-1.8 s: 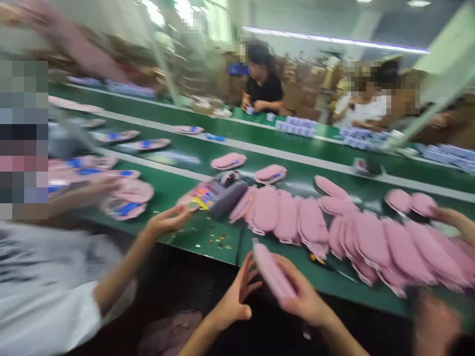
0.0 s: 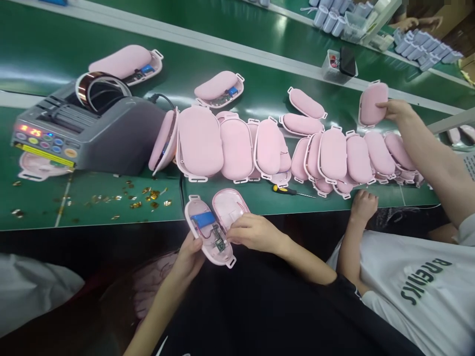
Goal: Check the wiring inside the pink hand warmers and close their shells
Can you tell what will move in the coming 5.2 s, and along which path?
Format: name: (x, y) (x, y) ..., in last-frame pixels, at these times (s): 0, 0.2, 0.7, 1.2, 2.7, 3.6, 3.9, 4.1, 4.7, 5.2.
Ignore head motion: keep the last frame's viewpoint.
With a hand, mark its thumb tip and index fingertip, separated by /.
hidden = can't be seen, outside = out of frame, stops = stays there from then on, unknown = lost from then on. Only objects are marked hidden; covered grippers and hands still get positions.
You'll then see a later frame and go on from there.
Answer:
pink hand warmer: (217, 225) (215, 226) (214, 226) (213, 227) (213, 226) (222, 225) (224, 224) (224, 225) (223, 226) (224, 239)
left hand: (203, 238)/(213, 221) (204, 238)/(213, 221) (200, 239)/(212, 219) (199, 238)/(211, 223) (198, 237)/(212, 218) (215, 240)/(216, 216) (217, 240)/(216, 214) (216, 238)/(216, 214) (217, 239)/(217, 215) (212, 246)/(219, 231)
right hand: (225, 241)/(225, 243) (221, 242)/(221, 241) (221, 240)/(216, 244) (219, 241)/(218, 238) (217, 242)/(219, 239) (227, 224)/(229, 213) (232, 214)/(237, 211) (236, 214)/(235, 216) (227, 241)/(225, 243) (225, 258)/(223, 260)

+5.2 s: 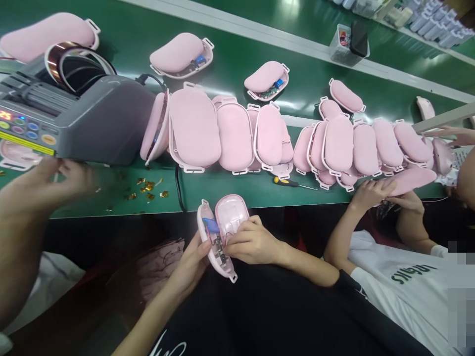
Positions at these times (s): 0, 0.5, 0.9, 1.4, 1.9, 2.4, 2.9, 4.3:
pink hand warmer: (223, 231) (219, 236) (229, 232) (231, 232) (229, 235) (230, 235) (230, 235) (225, 244)
left hand: (211, 239)/(219, 222) (208, 244)/(211, 226) (221, 237)/(223, 221) (226, 236)/(225, 218) (223, 236)/(226, 220) (221, 237)/(228, 225) (223, 236)/(228, 223) (219, 280)/(223, 210)
right hand: (224, 250)/(223, 251) (227, 255)/(227, 256) (228, 250)/(229, 255) (231, 248)/(230, 252) (226, 252)/(230, 252) (228, 255)/(226, 253) (226, 255)/(224, 252) (227, 247)/(225, 187)

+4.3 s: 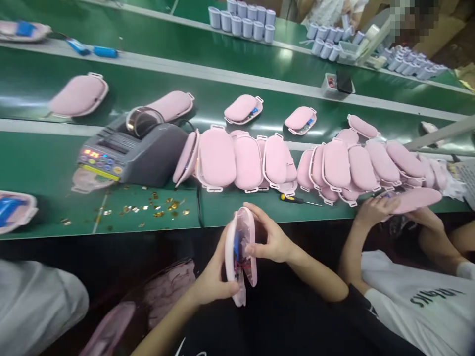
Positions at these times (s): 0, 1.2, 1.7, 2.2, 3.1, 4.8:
pink hand warmer: (240, 253) (234, 262) (239, 242) (231, 247) (232, 241) (239, 265)
left hand: (236, 286)/(237, 224) (223, 257)/(251, 245) unknown
right hand: (244, 253)/(240, 202) (235, 276)/(234, 220) (243, 279)/(238, 220) (266, 244)/(239, 221) (246, 240)/(232, 222) (251, 264)/(234, 245)

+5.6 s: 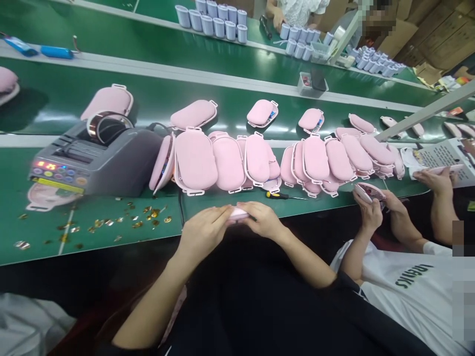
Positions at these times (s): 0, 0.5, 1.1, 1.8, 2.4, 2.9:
pink hand warmer: (236, 215) (232, 219) (203, 225) (209, 217) (223, 213) (220, 212)
left hand: (229, 221)/(234, 210) (221, 219)/(223, 205) (202, 232)/(199, 225) (196, 223)/(198, 219) (213, 218)/(219, 214) (210, 218)/(215, 209)
right hand: (237, 220)/(233, 208) (233, 226)/(234, 204) (216, 226)/(212, 210) (215, 221)/(212, 210) (220, 218)/(222, 210) (218, 217)/(220, 207)

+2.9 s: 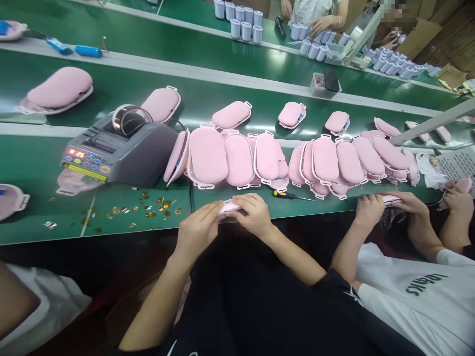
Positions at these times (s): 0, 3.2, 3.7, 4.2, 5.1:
pink hand warmer: (229, 207) (325, 118) stops
pink hand warmer: (292, 115) (226, 234) (212, 238) (214, 242) (214, 244)
left hand: (219, 211)/(224, 203) (209, 236)/(221, 229) (199, 232)/(216, 230) (202, 233)/(215, 226) (205, 236)/(217, 236)
right hand: (226, 211)/(229, 202) (244, 208)/(236, 198) (225, 224)/(218, 226) (216, 227)/(211, 220) (213, 227)/(213, 226)

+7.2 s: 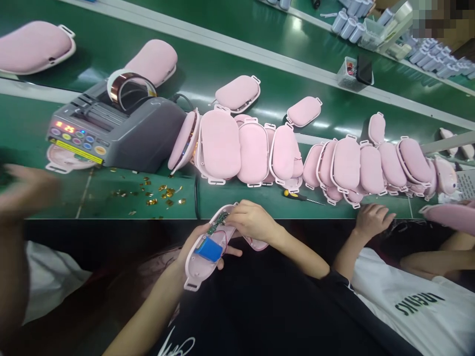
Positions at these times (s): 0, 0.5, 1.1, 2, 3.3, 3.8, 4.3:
right hand: (225, 222)/(224, 224) (225, 220)/(225, 224) (234, 216)/(235, 207) (246, 234)/(239, 230) (227, 228)/(232, 230) stops

